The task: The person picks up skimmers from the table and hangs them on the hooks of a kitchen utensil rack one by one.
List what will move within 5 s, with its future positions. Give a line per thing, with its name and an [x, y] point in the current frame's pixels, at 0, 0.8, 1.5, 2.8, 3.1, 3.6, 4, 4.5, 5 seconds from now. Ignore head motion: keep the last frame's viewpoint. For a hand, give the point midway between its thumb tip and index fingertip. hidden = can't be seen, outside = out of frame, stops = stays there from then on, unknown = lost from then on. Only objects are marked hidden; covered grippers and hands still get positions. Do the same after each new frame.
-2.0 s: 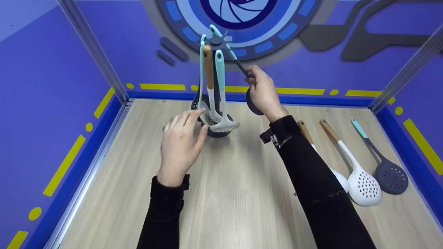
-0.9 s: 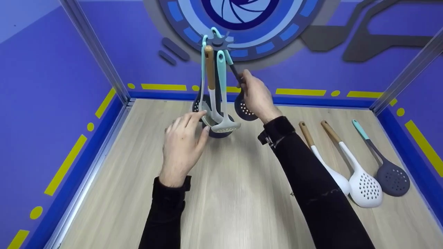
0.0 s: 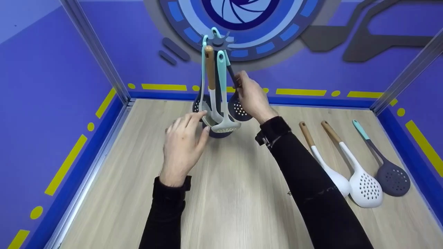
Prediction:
dark skimmer with teal handle: [234, 79] [230, 82] [230, 84] [229, 87] [230, 88] [230, 89] stops
right hand: [239, 86] [235, 89] [235, 86] [235, 88] [234, 89] [240, 95] [237, 93] [233, 93] [239, 95]

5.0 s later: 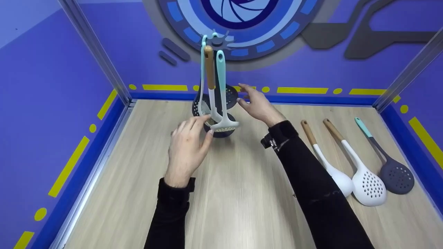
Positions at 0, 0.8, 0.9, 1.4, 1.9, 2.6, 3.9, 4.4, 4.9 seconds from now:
left hand: [213, 126] [219, 128] [220, 128] [222, 129] [234, 135] [252, 146] [267, 160] [267, 160] [263, 156]
right hand: [240, 95] [260, 105] [262, 107] [267, 113] [285, 121] [297, 132] [309, 146] [314, 148] [311, 145]

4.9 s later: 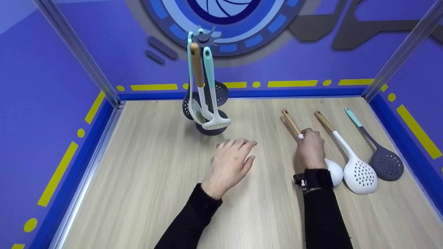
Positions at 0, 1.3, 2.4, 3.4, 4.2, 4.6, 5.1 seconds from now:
white ladle with wooden handle: [309, 146] [302, 126] [291, 109] [277, 94] [264, 84] [260, 81] [254, 78]
left hand: [257, 152] [245, 143] [236, 137] [230, 133] [222, 130] [217, 125] [210, 119]
right hand: [303, 138] [297, 117] [288, 99] [274, 86] [261, 76] [257, 73] [252, 71]

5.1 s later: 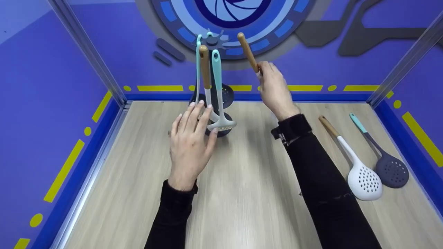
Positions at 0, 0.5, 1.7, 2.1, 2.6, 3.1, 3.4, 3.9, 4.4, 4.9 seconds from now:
white ladle with wooden handle: [262, 81] [258, 77] [251, 71] [247, 70] [246, 70] [244, 72] [241, 73] [238, 73] [235, 74] [232, 75]
right hand: [259, 74] [254, 70] [247, 64] [244, 63] [243, 65] [242, 68] [241, 69] [238, 70] [235, 71] [233, 72]

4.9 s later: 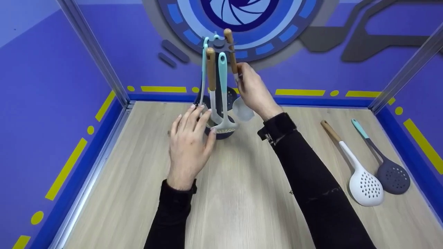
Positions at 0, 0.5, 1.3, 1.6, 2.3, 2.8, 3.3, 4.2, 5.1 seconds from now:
left hand: [215, 123] [215, 123] [216, 124] [218, 124] [223, 126] [231, 130] [240, 135] [252, 143] [261, 152]
right hand: [238, 75] [235, 76] [240, 77] [243, 79] [257, 84] [271, 90] [287, 96] [312, 109] [329, 129]

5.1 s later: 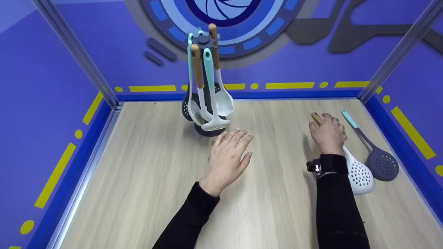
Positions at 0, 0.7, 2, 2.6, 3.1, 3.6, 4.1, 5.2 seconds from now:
white skimmer with wooden handle: [345, 151] [345, 151] [337, 142] [332, 135] [329, 130] [322, 125] [313, 121] [295, 111]
left hand: [252, 147] [257, 152] [258, 153] [257, 152] [255, 151] [252, 148] [247, 144] [238, 138]
right hand: [319, 121] [329, 131] [323, 130] [319, 126] [317, 122] [311, 117] [302, 114] [287, 105]

